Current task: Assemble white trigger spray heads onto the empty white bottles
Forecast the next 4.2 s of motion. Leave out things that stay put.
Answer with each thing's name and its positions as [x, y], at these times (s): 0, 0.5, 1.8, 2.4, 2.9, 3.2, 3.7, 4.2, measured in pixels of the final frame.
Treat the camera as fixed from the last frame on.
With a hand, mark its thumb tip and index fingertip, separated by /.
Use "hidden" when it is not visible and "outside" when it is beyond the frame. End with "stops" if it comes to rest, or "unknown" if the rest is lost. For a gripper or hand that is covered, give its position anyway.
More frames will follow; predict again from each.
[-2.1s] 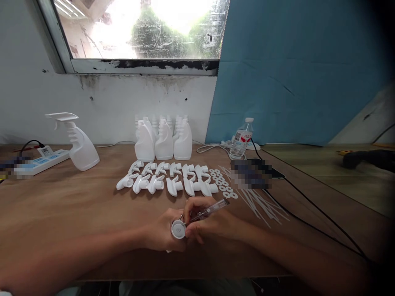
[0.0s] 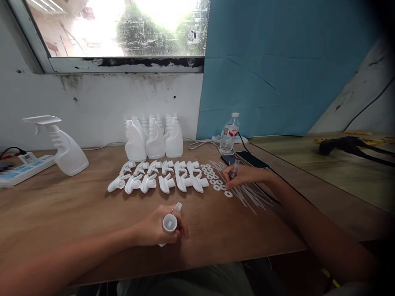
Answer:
clear-handled screwdriver: [233, 172] [237, 165] [236, 165] [237, 163] [237, 163] [233, 163] [240, 155] [211, 168]
white trigger spray head: [170, 222] [136, 173] [116, 166] [115, 164] [112, 166] stops
white plastic bottle: [70, 155] [70, 155] [70, 155] [70, 155] [70, 155] [67, 156] [71, 130] [153, 158]
white trigger spray head: [45, 122] [45, 122] [45, 122] [45, 122] [45, 122] [41, 121] [102, 110] [203, 187]
left hand: [180, 237]/[185, 240] [152, 182]/[146, 163] [116, 172]/[119, 167] [117, 169]/[118, 168] [74, 157]/[59, 150] [75, 162]/[54, 162] [79, 146]/[64, 137] [140, 169]/[149, 166]
right hand: [226, 190]/[233, 183] [222, 179]/[232, 177] [220, 180]/[230, 176] [220, 179]/[229, 176] [220, 177]/[227, 176] [220, 168]/[219, 171] [230, 147]/[225, 158] [200, 171]/[198, 169]

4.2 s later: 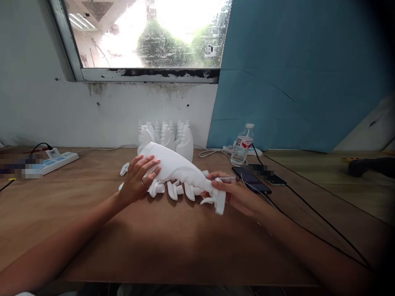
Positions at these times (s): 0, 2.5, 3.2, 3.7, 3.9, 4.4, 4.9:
clear-handled screwdriver: [223, 179] [294, 180] [256, 235] [252, 245] [250, 243] [262, 244] [324, 217]
white plastic bottle: [168, 164] [134, 142] stops
white trigger spray head: [217, 198] [272, 173] [212, 230] [198, 225] [196, 227] [199, 234] [196, 217]
translucent dip tube: hidden [232, 139] [265, 184] [288, 223] [272, 215] [294, 228] [302, 187]
left hand: [152, 172]/[162, 171] [128, 144]/[125, 140] [211, 243]/[198, 206] [209, 235]/[202, 220] [208, 235]/[200, 219] [212, 236]/[208, 227] [200, 224]/[199, 214]
right hand: [212, 181]/[210, 178] [265, 171]/[278, 169] [226, 229]/[232, 223] [222, 231]/[223, 228] [224, 230]/[221, 227] [236, 229]/[228, 235] [303, 205]/[301, 204]

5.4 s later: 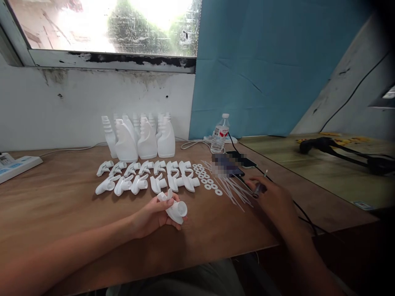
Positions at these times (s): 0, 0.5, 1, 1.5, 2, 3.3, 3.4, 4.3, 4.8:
clear-handled screwdriver: [259, 187] [265, 200] [231, 223] [220, 238] [210, 245] [215, 218] [215, 219] [209, 243] [238, 206]
white ring gasket: hidden hidden hidden hidden hidden [178, 218] [177, 219] [173, 211] [212, 193]
left hand: [174, 200]/[179, 203] [170, 194]/[176, 199] [173, 197]/[172, 201] [176, 203]/[172, 203] [178, 204]/[170, 204] [178, 210]/[171, 207] [177, 210]/[171, 207] [175, 197]/[171, 203] [175, 197]/[172, 203]
right hand: [246, 182]/[246, 180] [252, 186]/[232, 180] [210, 211]/[214, 219] [207, 231]/[206, 230] [200, 235]/[196, 243] [203, 213]/[211, 220] [203, 213]/[211, 220] [193, 240]/[176, 230] [223, 198]/[215, 202]

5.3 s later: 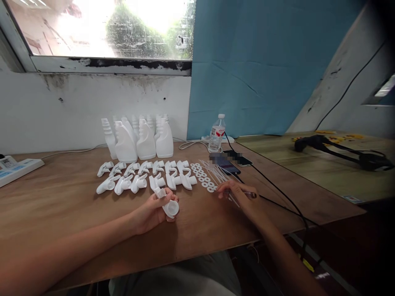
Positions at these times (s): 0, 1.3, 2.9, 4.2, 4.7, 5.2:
clear-handled screwdriver: [242, 193] [242, 195] [251, 201] [248, 201] stops
white trigger spray head: [169, 205] [91, 182] [88, 188] stops
left hand: [172, 195]/[171, 200] [90, 190]/[101, 175] [79, 182]/[86, 177] [87, 185]/[95, 179] [89, 187]/[98, 175] [79, 206]/[98, 177]
right hand: [227, 182]/[219, 193] [227, 184]/[225, 197] [234, 186]/[230, 197] [230, 189]/[228, 199] stops

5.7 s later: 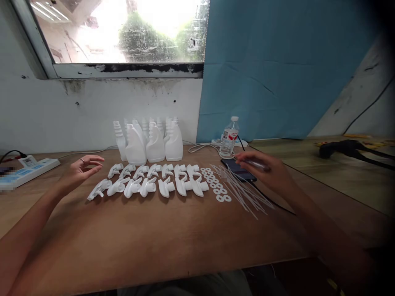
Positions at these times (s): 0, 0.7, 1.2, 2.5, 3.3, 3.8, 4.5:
clear-handled screwdriver: [254, 164] [210, 159] stops
left hand: [104, 167]/[103, 161] [178, 249]/[188, 250] [187, 250]/[195, 247] stops
right hand: [240, 163]/[238, 161] [204, 156]/[206, 155] [190, 186]/[199, 190] [184, 218]/[190, 220] stops

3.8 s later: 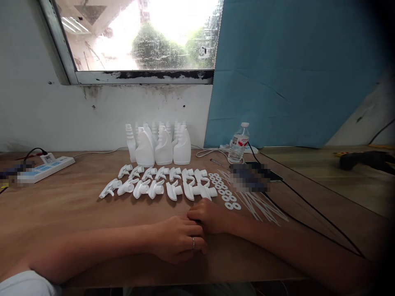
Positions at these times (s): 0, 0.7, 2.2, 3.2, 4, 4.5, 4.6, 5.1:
left hand: [196, 251]/[204, 253] [195, 252]/[204, 253] [195, 252]/[204, 254] [195, 251]/[204, 253] [195, 251]/[204, 253] [187, 242]/[192, 239] [182, 234]/[188, 231] [121, 180]/[123, 176]
right hand: [192, 222]/[196, 225] [193, 222]/[197, 225] [193, 222]/[197, 225] [193, 221]/[197, 225] [193, 221]/[197, 225] [193, 220]/[200, 224] [194, 219]/[202, 222] [230, 203]/[229, 203]

